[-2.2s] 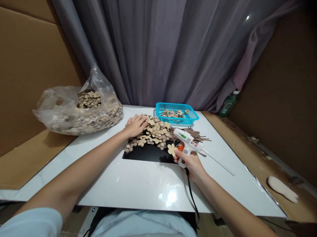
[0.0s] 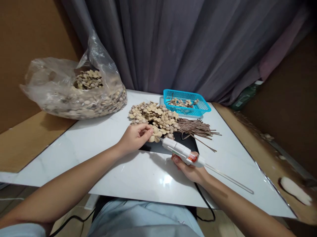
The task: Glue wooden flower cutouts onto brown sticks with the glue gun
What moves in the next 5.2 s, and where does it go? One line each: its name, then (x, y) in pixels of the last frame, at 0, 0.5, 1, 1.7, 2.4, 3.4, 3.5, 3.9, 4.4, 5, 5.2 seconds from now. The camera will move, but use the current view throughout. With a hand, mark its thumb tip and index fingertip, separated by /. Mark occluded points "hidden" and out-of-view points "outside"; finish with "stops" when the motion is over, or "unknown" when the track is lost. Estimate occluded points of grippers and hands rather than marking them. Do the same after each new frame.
right hand: (173, 158)/(173, 162) (172, 157)/(175, 164) (173, 159)/(177, 166) (172, 161)/(177, 168) (173, 158)/(177, 165) (174, 159)/(178, 166) (173, 159)/(178, 167) (173, 159)/(177, 166) (173, 159)/(177, 166) (175, 158)/(173, 160) (176, 159)/(174, 163)

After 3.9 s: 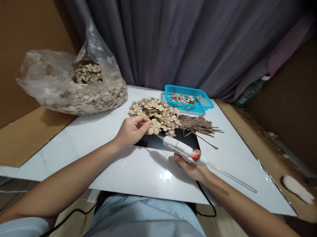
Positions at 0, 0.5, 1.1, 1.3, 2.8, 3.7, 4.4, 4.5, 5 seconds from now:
white hot glue gun with orange trigger: (182, 149) (182, 149) (184, 147) (186, 148) (182, 145) (194, 158) stops
wooden flower cutout: (155, 127) (155, 128) (156, 132) (157, 133) (151, 117) (159, 129) (158, 143) (159, 146) (167, 160)
small bunch of thin brown sticks: hidden hidden hidden hidden hidden hidden (176, 134) (175, 141) (169, 144)
left hand: (152, 123)/(151, 126) (153, 124)/(151, 128) (154, 128)/(154, 131) (154, 129)/(154, 132) (146, 112)/(146, 115) (157, 126)/(157, 126) (159, 138)/(159, 145) (159, 141)/(160, 149) (166, 154)/(166, 158)
right hand: (174, 156)/(178, 163) (174, 156)/(178, 163) (176, 155)/(174, 157) (177, 156)/(175, 160) (179, 149)/(193, 157) (192, 130)/(190, 134) (181, 132)/(177, 125) (178, 137)/(174, 126) (170, 137)/(165, 139)

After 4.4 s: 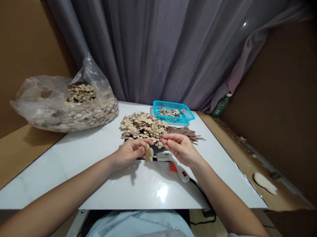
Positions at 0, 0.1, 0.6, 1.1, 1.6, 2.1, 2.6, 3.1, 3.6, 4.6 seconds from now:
wooden flower cutout: (148, 153) (149, 156) (157, 169) (159, 173) (150, 182) (155, 174) (160, 175) (159, 175) (160, 173) (159, 180)
small bunch of thin brown sticks: (162, 144) (162, 151) (158, 154) (157, 155) (158, 154) (157, 154) (154, 159) (160, 153) (159, 154) (162, 152)
left hand: (148, 149)/(149, 156) (148, 152)/(150, 159) (155, 163)/(156, 167) (156, 168)/(157, 172) (151, 175)/(149, 179) (152, 168)/(152, 173) (155, 169)/(156, 174) (156, 169)/(157, 174) (156, 168)/(157, 172) (155, 174)/(158, 177)
right hand: (166, 143)/(163, 137) (164, 147)/(161, 138) (158, 148)/(154, 150) (156, 150)/(156, 151) (163, 143)/(164, 145) (160, 149)/(165, 146) (151, 156)/(156, 156) (163, 145)/(167, 144) (161, 146)/(165, 147) (167, 141)/(170, 139)

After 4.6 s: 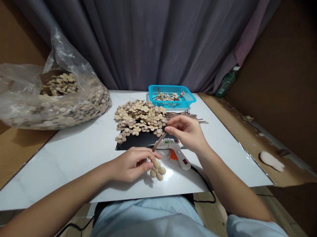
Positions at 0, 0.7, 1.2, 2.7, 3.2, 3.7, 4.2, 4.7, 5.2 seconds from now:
wooden flower cutout: (158, 170) (157, 157) (158, 171) (158, 162) (158, 161) (157, 160) (157, 158) stops
left hand: (153, 165)/(156, 167) (149, 154)/(153, 154) (153, 166)/(157, 168) (152, 159)/(157, 158) (152, 158)/(156, 159) (152, 159)/(157, 159) (151, 156)/(154, 157) stops
right hand: (164, 129)/(167, 127) (161, 133)/(164, 130) (160, 135)/(162, 132) (156, 138)/(162, 134) (157, 136)/(161, 133) (156, 137)/(161, 134) (158, 135)/(162, 134) (160, 134)/(159, 136) (159, 136)/(160, 140)

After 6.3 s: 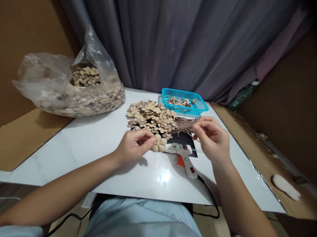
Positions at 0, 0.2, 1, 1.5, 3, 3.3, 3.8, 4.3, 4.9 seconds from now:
wooden flower cutout: (159, 143) (157, 137) (160, 142) (160, 143) (163, 148) (167, 143) (168, 140) (165, 151) (162, 146)
small bunch of thin brown sticks: (183, 128) (184, 131) (156, 153) (156, 154) (153, 162) (153, 144) (156, 143) (155, 162) (163, 141)
left hand: (155, 139)/(154, 144) (154, 134)/(155, 134) (157, 141)/(157, 138) (158, 142)/(159, 139) (159, 150)/(164, 149) (162, 149)/(164, 139) (161, 149)/(163, 135) (158, 154)/(165, 150) (160, 148)/(159, 147)
right hand: (193, 127)/(193, 128) (196, 130)/(196, 131) (169, 151)/(164, 151) (168, 153)/(164, 154) (162, 154)/(164, 135) (168, 146)/(168, 132) (169, 142)/(170, 131) (165, 151)/(162, 140) (165, 152)/(165, 141)

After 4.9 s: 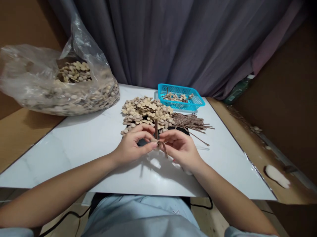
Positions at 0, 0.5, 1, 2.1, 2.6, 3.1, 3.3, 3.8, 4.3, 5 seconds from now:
small bunch of thin brown sticks: (159, 138) (159, 131) (159, 131) (160, 129) (161, 128) (161, 129) (161, 128) (160, 128) (162, 128) (158, 132)
right hand: (161, 148)/(161, 137) (160, 142)/(163, 135) (159, 144)/(165, 134) (161, 143)/(169, 136) (163, 140)/(170, 136) (162, 143)/(167, 129) (161, 143)/(169, 131) (162, 142)/(171, 136) (164, 144)/(171, 129) (160, 145)/(168, 132)

